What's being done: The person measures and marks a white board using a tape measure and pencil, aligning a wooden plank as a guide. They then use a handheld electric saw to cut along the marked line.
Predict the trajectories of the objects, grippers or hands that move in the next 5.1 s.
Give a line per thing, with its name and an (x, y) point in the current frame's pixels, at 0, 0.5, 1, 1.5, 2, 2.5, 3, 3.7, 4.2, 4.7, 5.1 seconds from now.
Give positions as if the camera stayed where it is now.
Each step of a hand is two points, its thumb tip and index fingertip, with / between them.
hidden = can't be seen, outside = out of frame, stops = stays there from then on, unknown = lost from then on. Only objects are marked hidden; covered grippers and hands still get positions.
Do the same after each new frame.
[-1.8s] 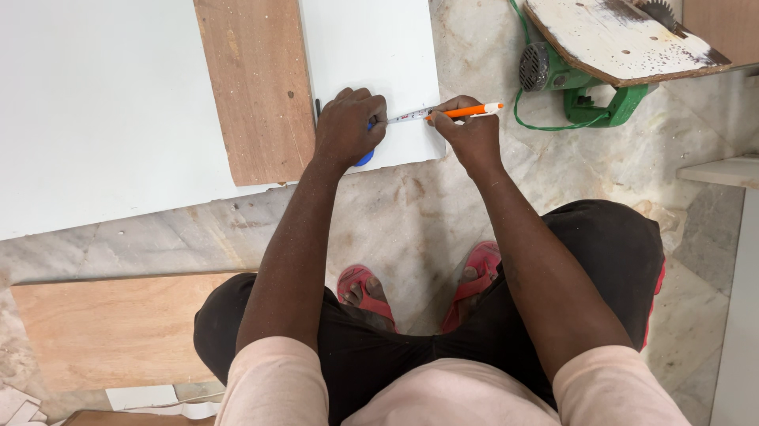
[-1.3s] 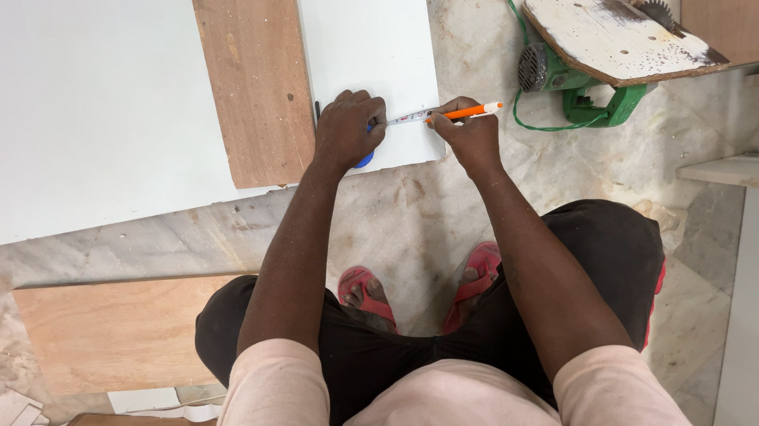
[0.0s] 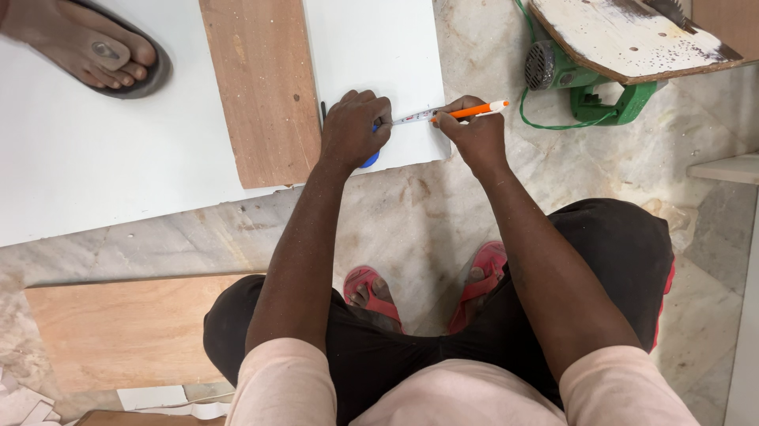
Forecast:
blue and white tape measure: (370, 149) (370, 149) (371, 149) (371, 148) (371, 149) (372, 148) (372, 148) (373, 147) (369, 140) (373, 129) (380, 110)
orange and white pen: (472, 111) (471, 111) (473, 111) (472, 110) (478, 112) (472, 113) (470, 112) (468, 112) (489, 97) (444, 114) (404, 121)
left hand: (383, 126)/(381, 127) (383, 127)/(381, 127) (383, 127)/(381, 127) (383, 126)/(381, 126) (384, 127)/(381, 126) (383, 127)/(381, 127) (385, 127)/(382, 126) (388, 125)/(382, 123) (384, 112)/(380, 113) (374, 86)/(378, 83) (360, 86)/(354, 82)
right hand: (439, 118)/(441, 116) (439, 118)/(441, 117) (439, 117)/(442, 116) (439, 118)/(441, 116) (442, 116)/(444, 115) (437, 119)/(441, 117) (438, 118)/(442, 117) (436, 118)/(440, 116) (453, 99)/(456, 105) (412, 114)/(430, 85) (376, 123)/(389, 86)

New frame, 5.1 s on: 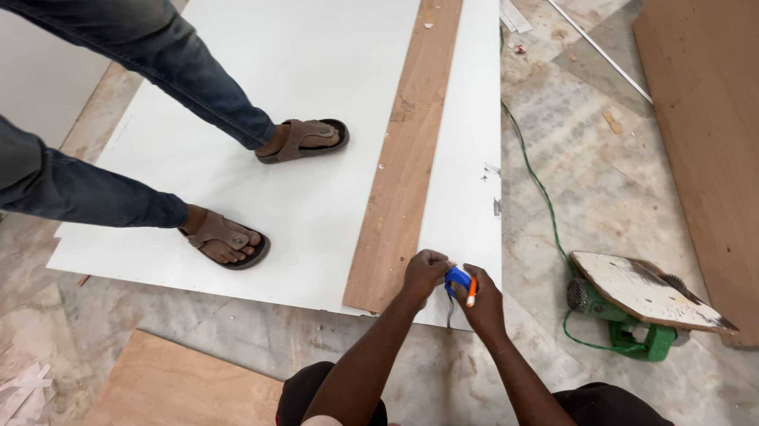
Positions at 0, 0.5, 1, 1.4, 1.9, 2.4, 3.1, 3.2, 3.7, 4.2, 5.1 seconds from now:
blue and white tape measure: (457, 279) (427, 283) (419, 287) (427, 298) (435, 297) (459, 268) (464, 186) (464, 185) (464, 171) (482, 5) (481, 9)
orange and white pen: (472, 290) (445, 285) (427, 293) (433, 304) (441, 305) (463, 280) (469, 197) (468, 195) (470, 175) (468, 12) (463, 11)
long wooden plank: (414, 124) (411, 116) (409, 127) (411, 134) (414, 130) (413, 135) (413, 134) (415, 128) (426, 70) (434, 17) outside
left hand: (447, 262)/(443, 259) (390, 263)/(375, 247) (405, 269)/(377, 248) (412, 273)/(382, 246) (416, 270)/(381, 240) (413, 273)/(382, 241) (437, 210)/(420, 184) (448, 147)/(437, 122) (448, 110)/(446, 84) (448, 113)/(446, 99) unknown
right hand: (453, 285)/(467, 266) (434, 282)/(436, 266) (421, 298)/(423, 269) (429, 311)/(433, 282) (438, 313)/(441, 282) (454, 279)/(468, 254) (460, 195)/(471, 175) (458, 194)/(470, 172) (462, 175)/(466, 159) (479, 17)/outside (471, 15)/(477, 6)

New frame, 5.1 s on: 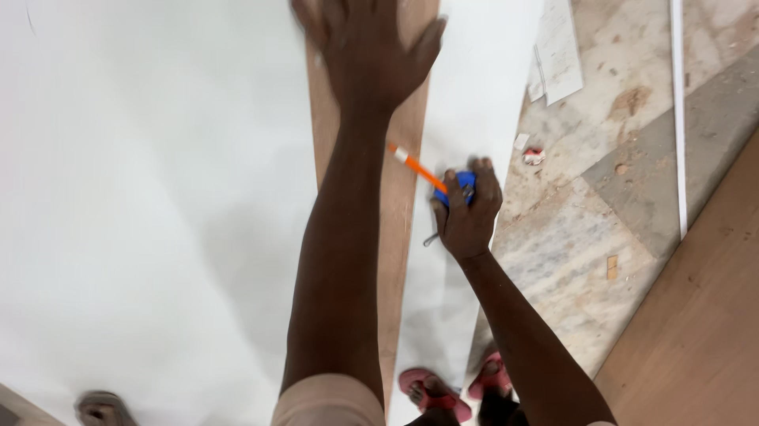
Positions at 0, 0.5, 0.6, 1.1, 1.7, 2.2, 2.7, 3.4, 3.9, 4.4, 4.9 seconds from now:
blue and white tape measure: (458, 188) (513, 25) outside hidden outside hidden hidden hidden hidden hidden hidden
orange and white pen: (420, 169) (460, 74) outside outside outside hidden hidden hidden hidden hidden hidden
long wooden plank: (362, 114) outside outside outside hidden hidden hidden hidden hidden hidden hidden
right hand: (436, 194)/(450, 171) (492, 38)/(495, 8) outside unknown

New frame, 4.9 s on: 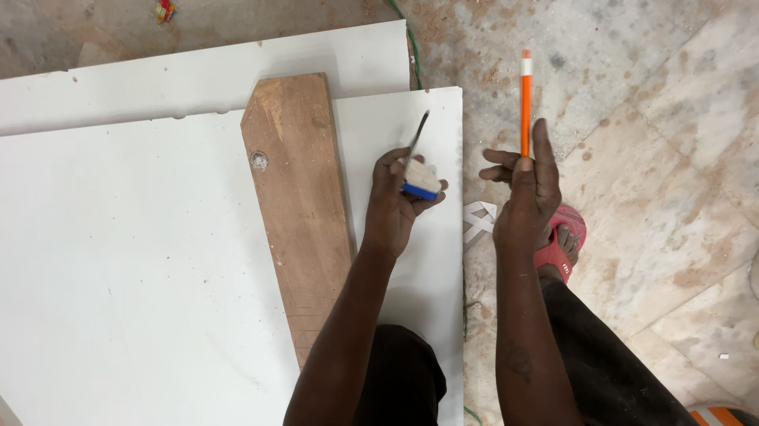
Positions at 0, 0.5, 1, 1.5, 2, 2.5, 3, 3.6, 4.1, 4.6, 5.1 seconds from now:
blue and white tape measure: (421, 181) (427, 190) (439, 203) (391, 151) (372, 122) (374, 123) (377, 128) (376, 135) stops
orange and white pen: (525, 109) (437, 136) (454, 120) (460, 93) (504, 60) (481, 94) (450, 113) (497, 101) (511, 109) (483, 114) (489, 117)
left hand: (392, 167)/(407, 153) (438, 205)/(419, 179) (447, 208)/(433, 184) (422, 169)/(409, 138) (394, 118)/(390, 114) (391, 116)/(389, 114) (390, 123)/(389, 119) (391, 131)/(390, 126) stops
right hand: (522, 161)/(529, 128) (444, 182)/(443, 168) (440, 167)/(451, 154) (453, 147)/(461, 139) (518, 97)/(508, 85) (528, 130)/(496, 127) (474, 141)/(468, 134) (489, 140)/(482, 127) (474, 119)/(484, 109) (456, 114)/(456, 108) (464, 114)/(464, 112)

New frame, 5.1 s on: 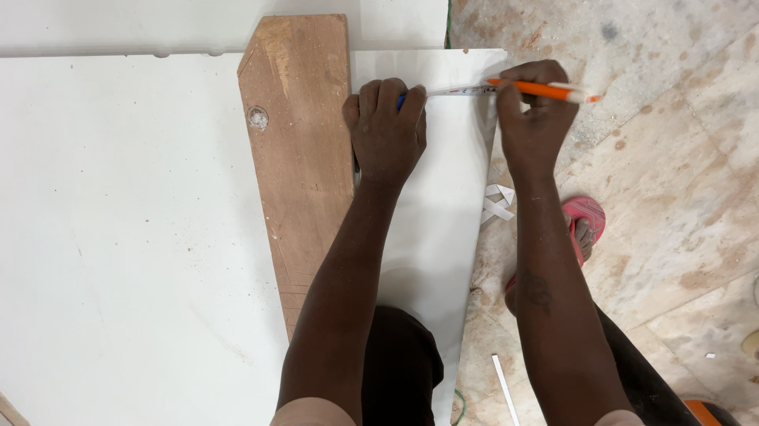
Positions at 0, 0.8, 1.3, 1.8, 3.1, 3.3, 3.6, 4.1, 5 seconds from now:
orange and white pen: (541, 90) (531, 140) (509, 145) (507, 143) stops
right hand: (510, 84)/(511, 82) (518, 118)/(521, 109) (497, 122)/(501, 115) (488, 115)/(492, 115) stops

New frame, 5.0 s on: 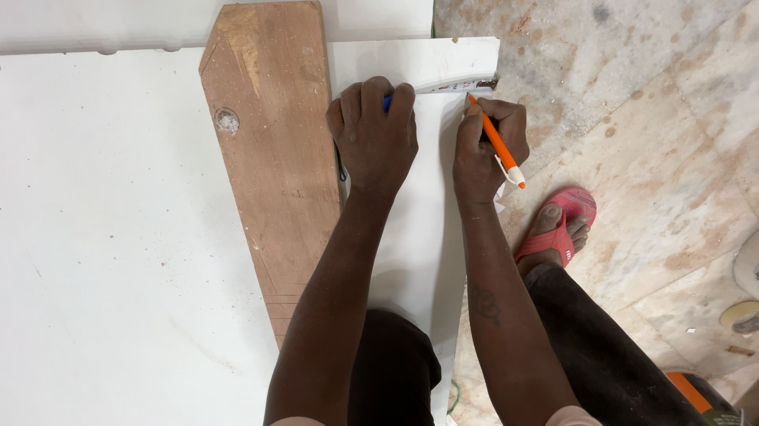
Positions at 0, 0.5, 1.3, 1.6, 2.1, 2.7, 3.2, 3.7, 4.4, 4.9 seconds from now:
blue and white tape measure: (387, 104) (386, 103) (385, 100) (385, 99) (358, 262) (276, 399) (286, 399) (324, 407) outside outside
orange and white pen: (497, 141) (493, 142) (503, 145) (517, 155) (555, 281) outside outside outside outside outside
long wooden plank: (286, 192) (286, 192) (286, 192) (286, 192) (286, 192) (322, 246) (340, 301) (360, 355) outside outside
left hand: (405, 99)/(405, 94) (406, 98)/(405, 93) (404, 97)/(405, 94) (404, 96)/(404, 98) (373, 259)/(355, 245) (328, 376)/(267, 354) (330, 365)/(269, 353) (357, 375)/(311, 377) outside outside
right hand: (478, 109)/(481, 110) (475, 109)/(477, 109) (483, 111)/(486, 113) (516, 116)/(517, 103) (538, 253)/(529, 232) outside outside outside outside outside

